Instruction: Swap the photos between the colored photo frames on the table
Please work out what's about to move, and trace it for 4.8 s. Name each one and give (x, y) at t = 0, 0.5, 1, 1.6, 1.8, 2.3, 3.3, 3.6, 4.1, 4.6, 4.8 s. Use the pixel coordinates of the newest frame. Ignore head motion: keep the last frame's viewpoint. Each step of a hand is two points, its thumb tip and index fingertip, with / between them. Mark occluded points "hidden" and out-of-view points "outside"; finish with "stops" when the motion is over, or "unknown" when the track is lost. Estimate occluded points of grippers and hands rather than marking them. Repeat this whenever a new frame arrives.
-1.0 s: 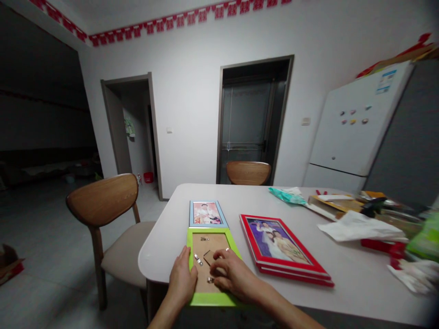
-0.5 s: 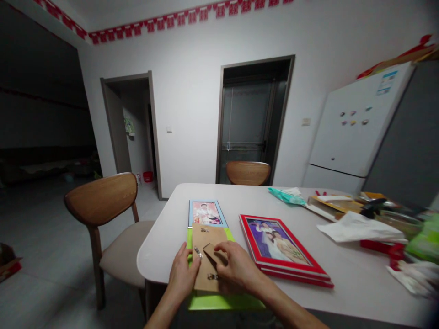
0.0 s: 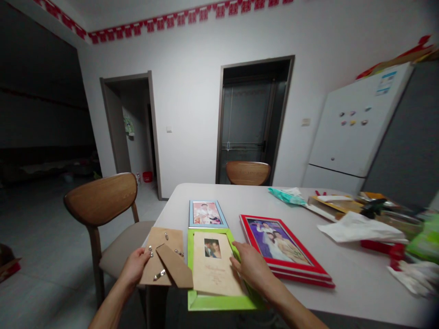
lime green photo frame: (219, 266) (222, 264) (221, 253) (221, 265) stops
photo of woman in pale green dress: (215, 262) (218, 259) (210, 241) (180, 260) (182, 263) (185, 262) (255, 235) (271, 250) (225, 256) (219, 259) (214, 259)
left hand: (156, 249)/(155, 256) (172, 260)/(171, 245) (214, 267)/(215, 241) (171, 273)/(170, 274) (174, 284)/(170, 297) (170, 299)/(180, 273) (220, 252)/(214, 243) (221, 281)/(218, 265) (208, 300)/(207, 268) (208, 316)/(211, 278) (211, 320)/(215, 283)
right hand: (234, 257)/(232, 245) (238, 251)/(235, 233) (234, 239)/(235, 221) (240, 258)/(235, 249) (236, 258)/(232, 248) (210, 260)/(203, 251) (262, 233)/(258, 224) (276, 245)/(262, 230) (231, 248)/(220, 236) (227, 249)/(218, 239) (226, 248)/(218, 242)

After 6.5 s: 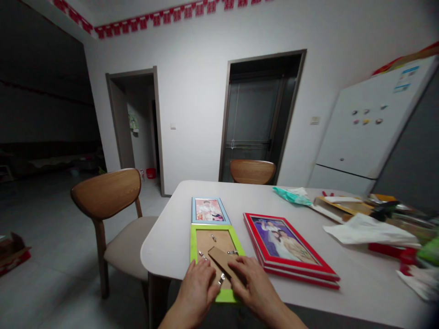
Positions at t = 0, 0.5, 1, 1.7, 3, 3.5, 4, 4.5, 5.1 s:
lime green photo frame: (217, 259) (214, 257) (213, 257) (215, 258) (217, 262) (216, 261) (216, 259) (239, 229) (284, 237)
brown backing board with stand: (216, 256) (213, 254) (212, 255) (214, 257) (216, 260) (215, 261) (214, 258) (220, 238) hidden
photo of woman in pale green dress: hidden hidden hidden hidden hidden hidden hidden (245, 227) (286, 235)
left hand: (217, 286)/(218, 274) (210, 307)/(209, 288) (209, 305)/(209, 281) (208, 305)/(207, 269) (208, 311)/(209, 275) (208, 315)/(210, 281) (212, 283)/(219, 284) unknown
right hand: (233, 277)/(226, 266) (225, 286)/(215, 278) (225, 275)/(217, 266) (229, 248)/(227, 253) (211, 240)/(208, 241) (207, 234)/(208, 237) (220, 222)/(218, 227) (253, 238)/(250, 228) (301, 230)/(293, 225)

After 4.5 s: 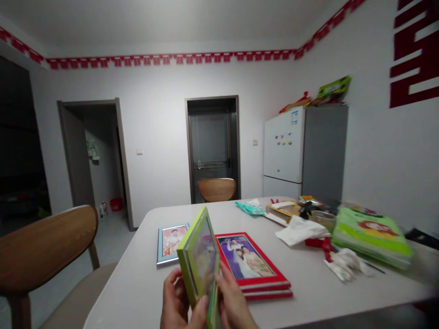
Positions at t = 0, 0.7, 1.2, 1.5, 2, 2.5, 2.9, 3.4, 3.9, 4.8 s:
lime green photo frame: (202, 261) (246, 257) stops
photo of woman in pale green dress: (204, 260) (245, 256) stops
light blue photo frame: (175, 243) (175, 243) (177, 255) (177, 293) (170, 280) (179, 296) (180, 298) (180, 296) (179, 300) (181, 301)
smaller brown backing board with stand: hidden hidden hidden hidden (166, 278) (173, 295) (173, 295) (173, 290) (169, 299) (172, 301)
pink photo of man in white: (174, 242) (174, 242) (177, 253) (177, 290) hidden hidden hidden hidden hidden hidden
right hand: (214, 270)/(213, 257) (258, 245)/(252, 241) (201, 281)/(194, 268) (198, 297)/(195, 279) (169, 315)/(169, 279) outside/(174, 324) outside/(177, 325) (166, 317)/(165, 309) (165, 290)/(165, 291) (198, 282)/(195, 286)

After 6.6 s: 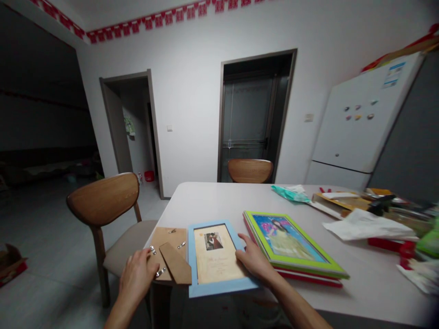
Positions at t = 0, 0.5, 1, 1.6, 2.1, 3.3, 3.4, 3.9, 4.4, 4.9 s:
smaller brown backing board with stand: (169, 253) (159, 256) (159, 256) (159, 256) (159, 256) (159, 256) (159, 256) (159, 256) (159, 256) (164, 252)
pink photo of man in white: (217, 253) (207, 234) (185, 256) (187, 256) (185, 248) (219, 254) stops
left hand: (155, 260)/(153, 251) (217, 255)/(221, 239) (168, 269)/(162, 260) (182, 289)/(194, 267) (182, 267)/(190, 256) (210, 288)/(210, 266) (212, 296)/(212, 271) (211, 310)/(219, 281) (210, 311)/(218, 287) (151, 278)/(155, 263)
right hand: (240, 252)/(238, 234) (236, 245)/(237, 226) (242, 260)/(238, 246) (233, 265)/(228, 252) (220, 267)/(213, 254) (229, 245)/(225, 233) (229, 245)/(224, 235) (225, 245)/(222, 239) (223, 248)/(227, 244) (169, 272)/(166, 264)

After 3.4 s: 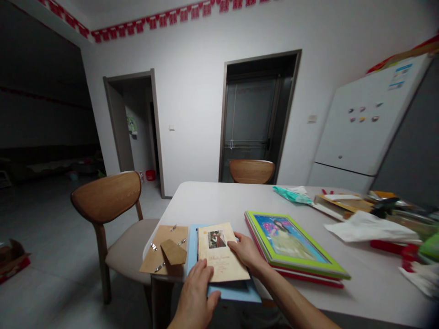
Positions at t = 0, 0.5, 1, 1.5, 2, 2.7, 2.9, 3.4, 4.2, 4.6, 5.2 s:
light blue photo frame: (219, 260) (219, 260) (219, 260) (219, 260) (219, 260) (213, 253) (214, 254) (215, 256) stops
smaller brown backing board with stand: (166, 249) (166, 249) (166, 249) (169, 246) (206, 253) (213, 252) (214, 253) (213, 256) (206, 256) (202, 257) (205, 254)
left hand: (213, 292)/(214, 268) (213, 305)/(220, 277) (212, 306)/(220, 283) (154, 274)/(158, 259) (198, 272)/(201, 258) (206, 295)/(211, 280) (210, 296)/(209, 277) (211, 297)/(208, 268) (211, 304)/(206, 270) stops
right hand: (230, 243)/(225, 233) (227, 243)/(224, 237) (225, 246)/(229, 242) (172, 267)/(169, 260) (232, 261)/(226, 252) (238, 273)/(229, 260) (231, 254)/(226, 248) (228, 252)/(227, 255) (208, 234)/(208, 235) (209, 231)/(210, 232) (201, 256)/(199, 259)

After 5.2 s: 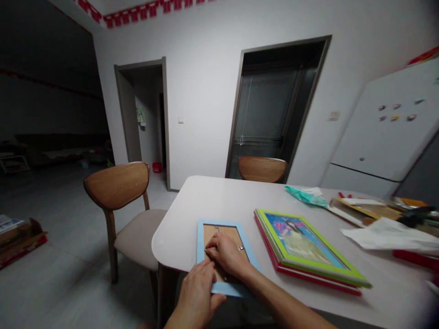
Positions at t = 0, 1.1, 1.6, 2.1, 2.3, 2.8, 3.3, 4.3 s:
lime green photo frame: (303, 242) (303, 242) (303, 242) (303, 242) (303, 242) (297, 256) (225, 224) hidden
light blue photo frame: (224, 253) (220, 249) (228, 228) (298, 224) (307, 230) (292, 232) (224, 207) (227, 204)
smaller brown backing board with stand: (223, 249) (219, 247) (228, 221) hidden hidden hidden hidden hidden
pink photo of man in white: hidden hidden hidden (298, 221) (306, 227) (291, 231) (224, 205) (227, 204)
red photo frame with wedding picture: (300, 273) (300, 273) (300, 273) (300, 273) (300, 273) (290, 266) (222, 232) (228, 233)
red photo frame: (310, 281) (310, 281) (310, 281) (310, 281) (310, 281) (298, 273) (224, 236) (228, 237)
left hand: (220, 298)/(216, 264) (216, 292)/(215, 267) (231, 257)/(227, 256) (280, 239)/(273, 237) (293, 252)/(288, 251) (276, 265)/(271, 240) (210, 228)/(207, 213) (235, 215)/(218, 193)
right hand: (209, 249)/(206, 252) (230, 280)/(220, 283) (248, 244)/(239, 239) (321, 227)/(316, 214) (328, 231)/(316, 221) (322, 249)/(306, 239) (244, 208)/(242, 206) (241, 218)/(238, 195)

